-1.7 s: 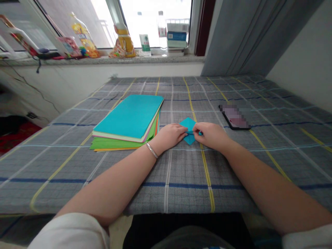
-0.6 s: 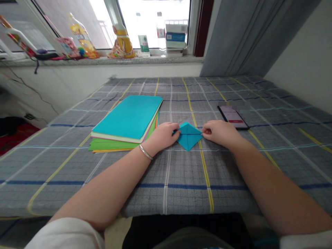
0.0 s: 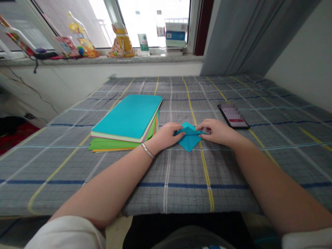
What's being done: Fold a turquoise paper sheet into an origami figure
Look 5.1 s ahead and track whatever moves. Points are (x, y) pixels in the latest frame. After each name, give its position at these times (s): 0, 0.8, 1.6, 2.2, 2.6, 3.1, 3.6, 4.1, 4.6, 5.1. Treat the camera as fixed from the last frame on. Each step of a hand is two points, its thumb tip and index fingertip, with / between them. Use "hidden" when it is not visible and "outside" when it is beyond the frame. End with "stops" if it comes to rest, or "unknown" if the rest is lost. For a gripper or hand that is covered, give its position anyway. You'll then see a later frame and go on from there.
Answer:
left hand: (184, 134)/(183, 136) (188, 136)/(185, 134) (185, 128)/(178, 135) (181, 128)/(181, 124) (183, 129)/(183, 126) (180, 133)/(179, 128) (177, 132)/(173, 134) (176, 129)/(171, 132) (175, 131)/(172, 133) (173, 133)/(170, 134)
right hand: (201, 135)/(197, 133) (192, 133)/(194, 136) (193, 129)/(198, 135) stops

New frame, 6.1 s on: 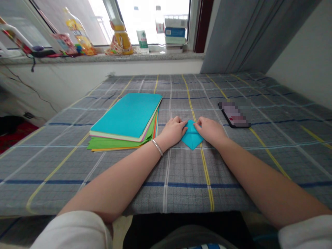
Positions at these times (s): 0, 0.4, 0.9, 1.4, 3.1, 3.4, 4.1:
left hand: (186, 128)/(187, 123) (190, 127)/(189, 121) (192, 128)/(193, 120) (193, 128)/(193, 120) (193, 130)/(193, 120) stops
right hand: (195, 124)/(198, 126) (195, 124)/(198, 125) (201, 127)/(208, 131) (205, 132)/(211, 136) (203, 133)/(212, 135) (196, 132)/(208, 134) (200, 132)/(210, 135)

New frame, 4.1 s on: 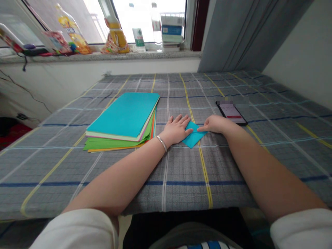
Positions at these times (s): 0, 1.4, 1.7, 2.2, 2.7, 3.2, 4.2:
folded turquoise origami paper: (192, 134) (189, 132) (189, 132) (189, 131) (190, 131) (190, 129) (189, 127)
left hand: (193, 130)/(191, 119) (180, 129)/(182, 118) (173, 130)/(179, 120) (177, 128)/(178, 123) (182, 132)/(182, 126) (188, 128)/(184, 122) (188, 128)/(184, 119)
right hand: (198, 131)/(208, 133) (190, 131)/(196, 131) (190, 131)/(196, 132) (191, 131)/(196, 125) (192, 132)/(195, 126) (189, 130)/(188, 123) (191, 128)/(190, 118)

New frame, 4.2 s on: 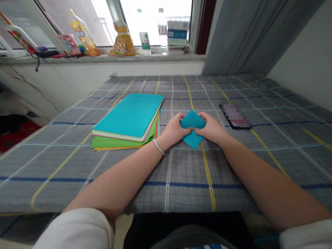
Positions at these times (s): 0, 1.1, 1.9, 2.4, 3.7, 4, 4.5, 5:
folded turquoise origami paper: (193, 129) (190, 127) (191, 127) (190, 128) (194, 122) (194, 123) (191, 125) (195, 118)
left hand: (191, 129)/(188, 121) (188, 128)/(183, 119) (186, 129)/(186, 122) (184, 130)/(183, 129) (178, 125)/(178, 118) (180, 122)/(181, 119) (174, 122)/(178, 118) (190, 127)/(191, 121)
right hand: (195, 130)/(194, 120) (204, 129)/(203, 121) (194, 125)/(195, 127) (194, 125)/(195, 127) (204, 123)/(201, 122) (204, 125)/(199, 122) (206, 127)/(198, 120) (200, 123)/(200, 121)

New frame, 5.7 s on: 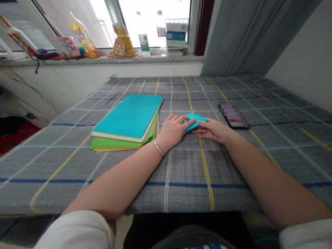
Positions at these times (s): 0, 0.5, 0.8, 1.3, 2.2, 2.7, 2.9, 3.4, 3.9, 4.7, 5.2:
folded turquoise origami paper: (194, 122) (195, 124) (195, 124) (194, 112) (190, 132) (190, 132) (190, 132) (191, 132) (189, 127) stops
left hand: (187, 128)/(196, 121) (184, 129)/(196, 127) (185, 125)/(190, 123) (178, 115)/(180, 120) (180, 129)/(173, 131) (176, 128)/(171, 130) (174, 128)/(170, 130) (179, 139)/(185, 135) (178, 131)/(178, 134) (182, 125)/(181, 125) (190, 132)/(187, 123)
right hand: (197, 123)/(193, 122) (198, 129)/(195, 116) (203, 123)/(197, 120) (208, 109)/(209, 113) (198, 130)/(210, 133) (195, 133)/(190, 134) (196, 135)/(191, 135) (203, 134)/(197, 135) (198, 133)/(196, 134) (195, 126)/(193, 121) (196, 125)/(192, 123)

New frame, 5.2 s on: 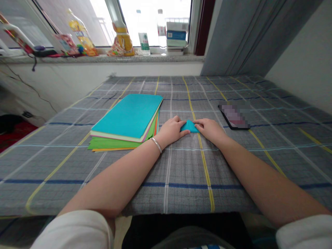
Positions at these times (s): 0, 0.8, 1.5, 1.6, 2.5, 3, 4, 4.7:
folded turquoise origami paper: (189, 127) (189, 130) (191, 131) (191, 131) (193, 131) stops
left hand: (190, 132)/(186, 123) (185, 128)/(186, 124) (192, 130)/(192, 123) (191, 129)/(193, 123) (194, 131)/(192, 122) (197, 132)/(191, 121) (197, 132)/(192, 121) (199, 134)/(192, 121)
right hand: (196, 125)/(192, 123) (193, 126)/(193, 124) (193, 127)/(193, 125) (193, 126)/(193, 125) (201, 131)/(210, 136) (197, 134)/(209, 138) (205, 136)/(208, 138) (206, 137)/(212, 138)

